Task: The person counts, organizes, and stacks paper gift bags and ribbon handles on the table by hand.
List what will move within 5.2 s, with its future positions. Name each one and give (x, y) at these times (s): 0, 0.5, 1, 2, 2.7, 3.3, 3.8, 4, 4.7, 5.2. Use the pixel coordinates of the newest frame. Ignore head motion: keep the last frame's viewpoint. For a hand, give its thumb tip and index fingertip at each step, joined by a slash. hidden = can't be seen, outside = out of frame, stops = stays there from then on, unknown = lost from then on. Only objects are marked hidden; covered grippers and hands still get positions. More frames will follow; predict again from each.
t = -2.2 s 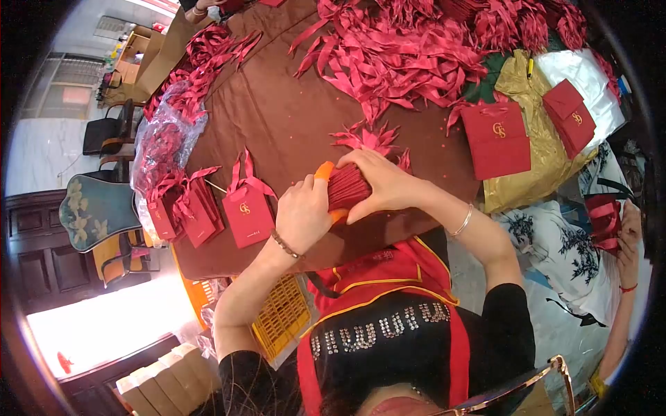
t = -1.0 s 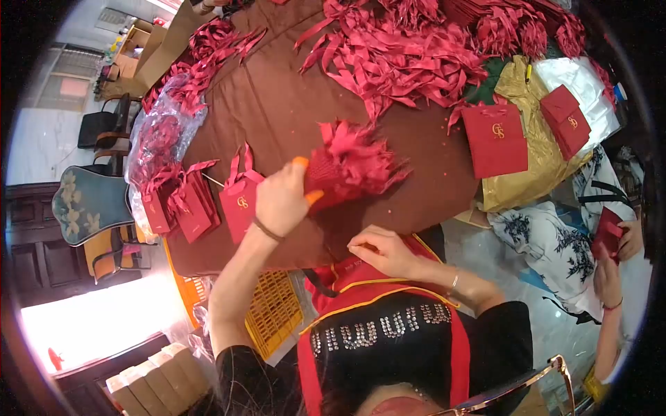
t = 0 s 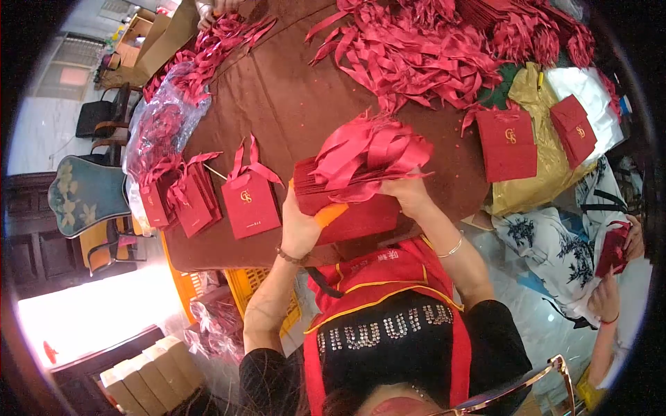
stack of red gift bags: (349, 196) (353, 174) (357, 171) (356, 171) (351, 165) (333, 141) (252, 100) (212, 93) (229, 111) (222, 118)
left hand: (345, 207)/(323, 174) (340, 190)/(329, 159) (340, 187)/(313, 156) (348, 190)/(325, 162) (339, 175)/(312, 151) (311, 126)/(301, 111) (235, 98)/(242, 96) (197, 93)/(205, 89) (213, 115)/(212, 116) (213, 115)/(205, 114)
right hand: (370, 188)/(369, 155) (387, 179)/(373, 153) (385, 150)/(360, 139) (400, 138)/(379, 146) (365, 171)/(361, 144) (337, 129)/(336, 114) (241, 91)/(245, 91) (206, 85)/(216, 79) (226, 91)/(246, 90) (209, 113)/(218, 100)

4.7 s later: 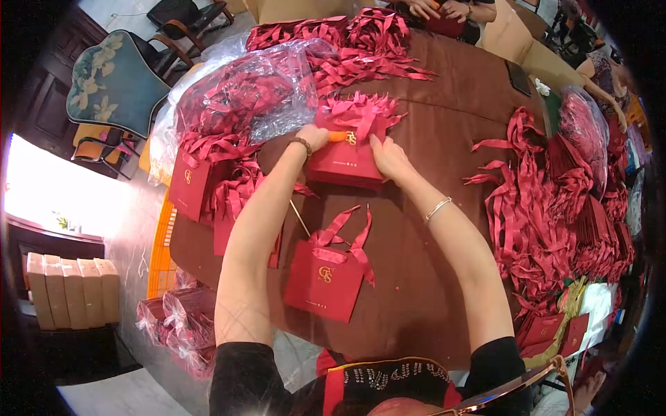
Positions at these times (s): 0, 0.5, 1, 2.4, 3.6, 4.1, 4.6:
stack of red gift bags: (226, 229) (226, 229) (226, 229) (255, 223) (322, 306) (483, 336) (481, 344)
left hand: (325, 136)/(320, 132) (325, 136)/(311, 122) (331, 138)/(309, 122) (238, 235)/(234, 228) (300, 302)/(285, 264) (449, 334)/(469, 314) (437, 359)/(464, 288)
right hand: (371, 134)/(384, 144) (347, 153)/(360, 140) (339, 170)/(341, 127) (351, 324)/(352, 294) (346, 310)/(351, 274) (509, 340)/(529, 323) (518, 331)/(520, 301)

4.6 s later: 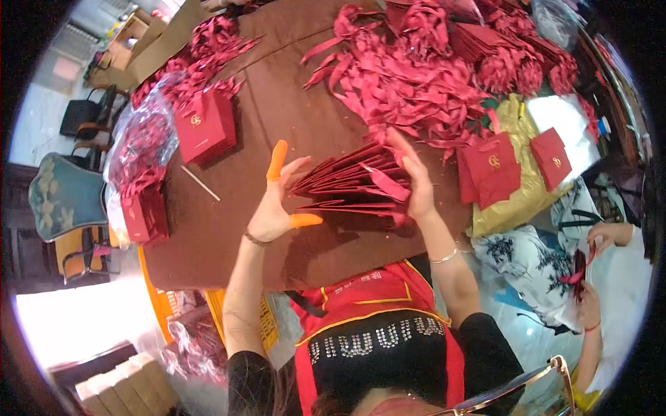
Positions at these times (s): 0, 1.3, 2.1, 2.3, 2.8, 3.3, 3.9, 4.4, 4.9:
stack of red gift bags: (352, 185) (349, 189) (350, 185) (350, 187) (356, 186) (358, 188) (343, 183) (360, 207) (359, 202)
small stack of red gift bags: (489, 170) (489, 170) (489, 170) (489, 170) (489, 170) (493, 168) (519, 143) (283, 150) (285, 156)
left hand: (322, 226)/(287, 146) (344, 199)/(313, 171) (347, 196)/(312, 172) (344, 202)/(322, 176) (336, 195)/(299, 147) (481, 173)/(447, 144) (507, 122)/(496, 99) (294, 178)/(294, 167) (266, 166)/(247, 142)
right hand: (407, 156)/(395, 132) (369, 188)/(370, 172) (394, 156)/(380, 135) (396, 153)/(376, 156) (372, 201)/(380, 162) (368, 200)/(379, 161) (369, 199)/(377, 162) (379, 217)/(381, 181) (376, 213)/(376, 175)

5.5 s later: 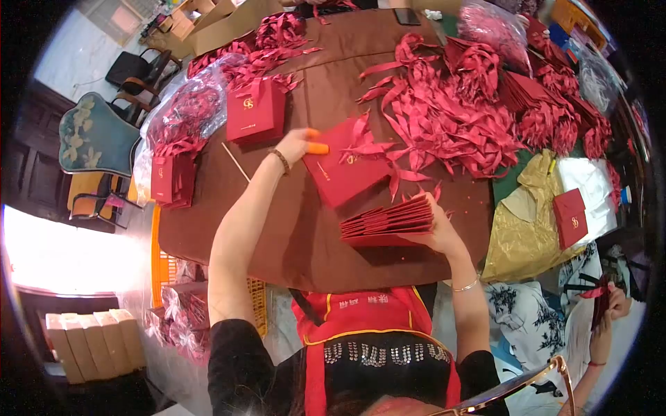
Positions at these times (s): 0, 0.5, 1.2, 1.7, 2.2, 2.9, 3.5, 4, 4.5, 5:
stack of red gift bags: (387, 223) (386, 220) (385, 211) (378, 207) (382, 212) (390, 225) (415, 228) (394, 230) (331, 185) (334, 184)
small stack of red gift bags: (348, 163) (390, 161) (385, 194) hidden hidden hidden hidden hidden hidden hidden
left hand: (325, 146)/(325, 138) (362, 158)/(370, 137) (361, 189)/(374, 185) (360, 250)/(321, 173) (368, 231)/(352, 193) (370, 252)/(369, 197) (384, 234)/(396, 215) (365, 233)/(367, 210) (327, 182)/(326, 171) (328, 185)/(307, 165)
right hand: (400, 236)/(410, 204) (399, 234)/(407, 201) (395, 230)/(426, 181) (394, 236)/(422, 173) (398, 244)/(439, 174) (405, 235)/(419, 200) (408, 246)/(422, 205) (406, 247)/(412, 196) (353, 229)/(346, 202) (347, 220)/(349, 196)

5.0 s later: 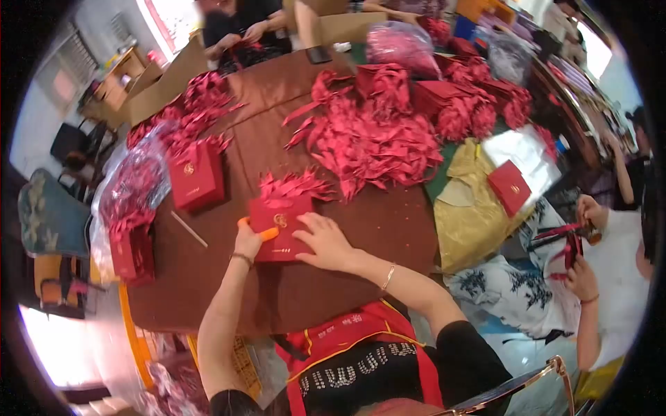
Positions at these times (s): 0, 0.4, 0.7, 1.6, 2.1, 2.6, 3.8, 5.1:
stack of red gift bags: (281, 228) (274, 201) (290, 194) stops
stack of red gift bags: (132, 253) (132, 253) (132, 253) (136, 253) (146, 253) (143, 257) (366, 250) (372, 246)
left hand: (276, 230)/(253, 217) (269, 204)/(248, 195) (284, 198)/(264, 192) (122, 258)/(117, 263) (136, 261)/(134, 260) (135, 264)/(122, 259) (349, 281)/(328, 226) (369, 279)/(340, 221)
right hand: (301, 256)/(298, 235) (289, 244)/(288, 219) (297, 229)/(291, 208) (283, 236)/(271, 214) (269, 261)/(259, 249) (274, 289)/(263, 275) (404, 231)/(404, 204) (390, 259)/(407, 199)

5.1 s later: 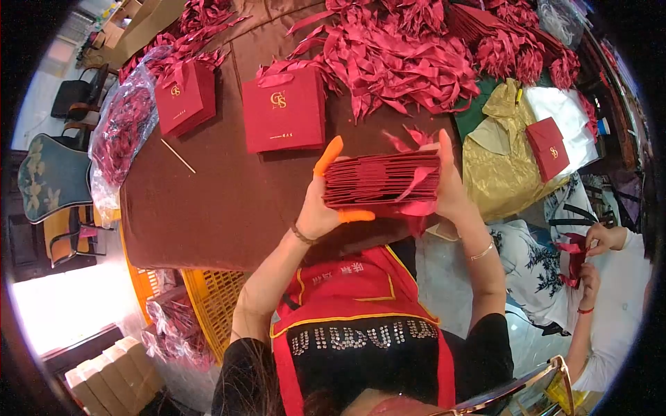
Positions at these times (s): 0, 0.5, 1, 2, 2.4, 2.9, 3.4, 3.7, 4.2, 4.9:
stack of red gift bags: (381, 182) (384, 191) (390, 192) (406, 191) (412, 192) (405, 200) (390, 187) (376, 184) (388, 183) (385, 184)
left hand: (371, 226)/(341, 145) (334, 186)/(338, 151) (353, 186)/(353, 156) (372, 215)/(383, 162) (371, 217)/(381, 165) (377, 219)/(379, 165) (372, 211)/(369, 144) (368, 222)/(327, 150) (370, 216)/(332, 151) (319, 185)/(321, 151)
right hand: (402, 202)/(435, 128) (400, 213)/(420, 149) (402, 212)/(416, 146) (414, 204)/(413, 185) (459, 148)/(471, 128) (414, 179)/(409, 157) (407, 153)/(411, 147) (401, 173)/(411, 147) (410, 197)/(415, 137) (409, 208)/(407, 140)

